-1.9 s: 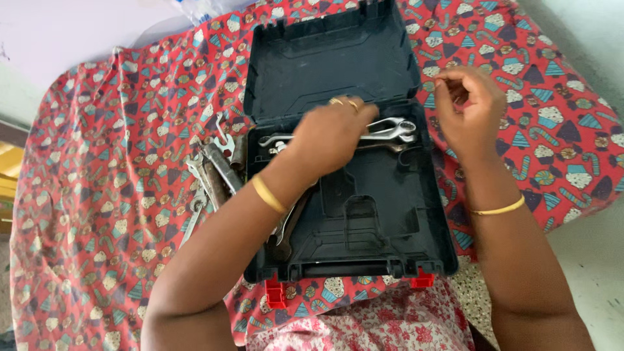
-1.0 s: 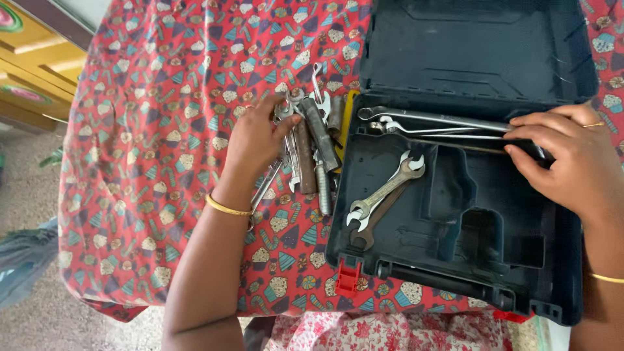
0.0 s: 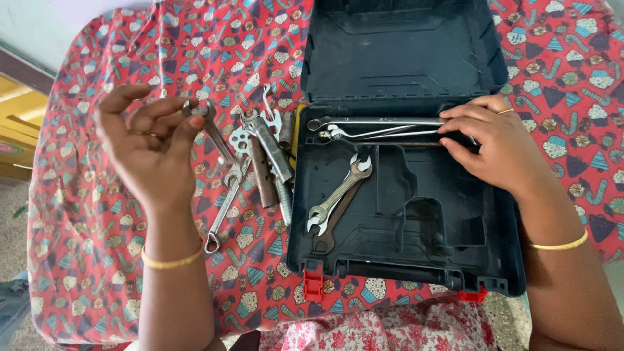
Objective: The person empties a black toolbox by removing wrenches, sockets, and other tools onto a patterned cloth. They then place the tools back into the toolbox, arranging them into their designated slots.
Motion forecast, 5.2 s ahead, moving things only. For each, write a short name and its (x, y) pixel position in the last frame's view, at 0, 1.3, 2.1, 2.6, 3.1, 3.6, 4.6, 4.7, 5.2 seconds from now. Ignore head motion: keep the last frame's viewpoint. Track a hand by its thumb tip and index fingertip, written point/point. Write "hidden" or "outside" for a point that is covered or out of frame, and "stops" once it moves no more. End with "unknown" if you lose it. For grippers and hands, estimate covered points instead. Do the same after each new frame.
silver open-end wrench: (215, 137) (334, 196) (330, 201) stops
long chrome ring spanner: (226, 204) (226, 204) (226, 204) (208, 204) (179, 165) (191, 174) (400, 122) stops
left hand: (195, 115)/(149, 92) (347, 191)/(346, 151) (244, 163)/(227, 132) (213, 199)/(192, 135) (162, 164)/(156, 157) (136, 170)/(153, 161) (330, 109)/(335, 99) (293, 97)/(293, 82) (238, 158)/(227, 134)
right hand: (445, 143)/(445, 132) (443, 149)/(443, 137) (507, 97)/(514, 82) unknown

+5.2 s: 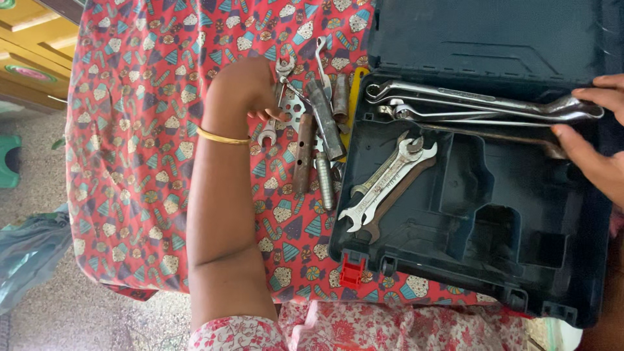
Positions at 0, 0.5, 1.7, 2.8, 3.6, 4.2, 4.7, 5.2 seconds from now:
tarnished open-end wrench: (276, 101) (257, 96) (409, 189) (395, 181) stops
grey tubular socket spanner: (325, 120) (325, 120) (325, 120) (325, 114) (417, 203) (421, 205) (620, 201) (534, 209)
left hand: (275, 118)/(264, 89) (271, 102)/(247, 61) (385, 184)/(409, 156) (338, 121)/(319, 64) (425, 211)/(445, 155) (432, 214)/(446, 154) (612, 221)/outside (538, 181)/(531, 162)
right hand: (564, 130)/(581, 102) (583, 117)/(589, 107) (602, 124)/(597, 115) outside outside outside outside outside

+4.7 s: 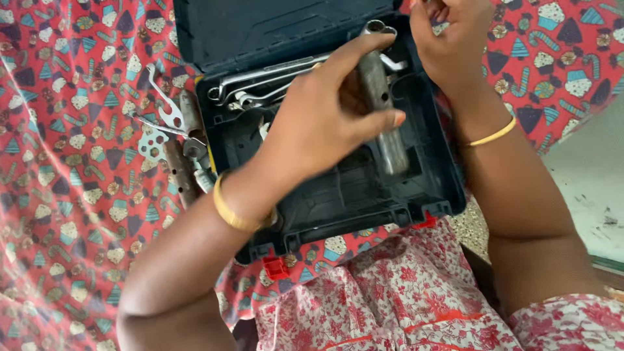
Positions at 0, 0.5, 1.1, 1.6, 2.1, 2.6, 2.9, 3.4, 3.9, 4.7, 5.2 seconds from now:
grey tubular socket spanner: (383, 112) (389, 139) (362, 144) stops
thin metal rod: (171, 130) (171, 130) (171, 130) (159, 133) (209, 147) (270, 164) stops
rusty brown tubular socket spanner: (181, 174) (181, 174) (181, 174) (181, 174) (181, 174) (181, 174) (173, 170) (374, 98) (371, 136) (374, 141) (374, 141)
short dark metal socket: (190, 113) (190, 113) (190, 113) (190, 113) (190, 113) (190, 113) (190, 113) (190, 113) (190, 113) (190, 113) (142, 100)
left hand: (393, 129)/(384, 45) (382, 115)/(371, 103) (117, 130)/(130, 98) (118, 132)/(127, 126) (217, 161)/(223, 149) (175, 148)/(108, 124) (176, 152)/(135, 113) (374, 96)/(362, 46) (372, 116)/(353, 86) (195, 139)/(171, 101) (139, 98)/(133, 84)
right hand: (422, 6)/(424, 14) (429, 11)/(427, 6) (453, 127)/(447, 123) (420, 131)/(416, 132) (409, 132)/(404, 139) (419, 131)/(413, 133) (445, 152)/(451, 118) (444, 233)/(508, 152) (442, 190)/(471, 158) (397, 215)/(402, 177) (386, 213)/(389, 183)

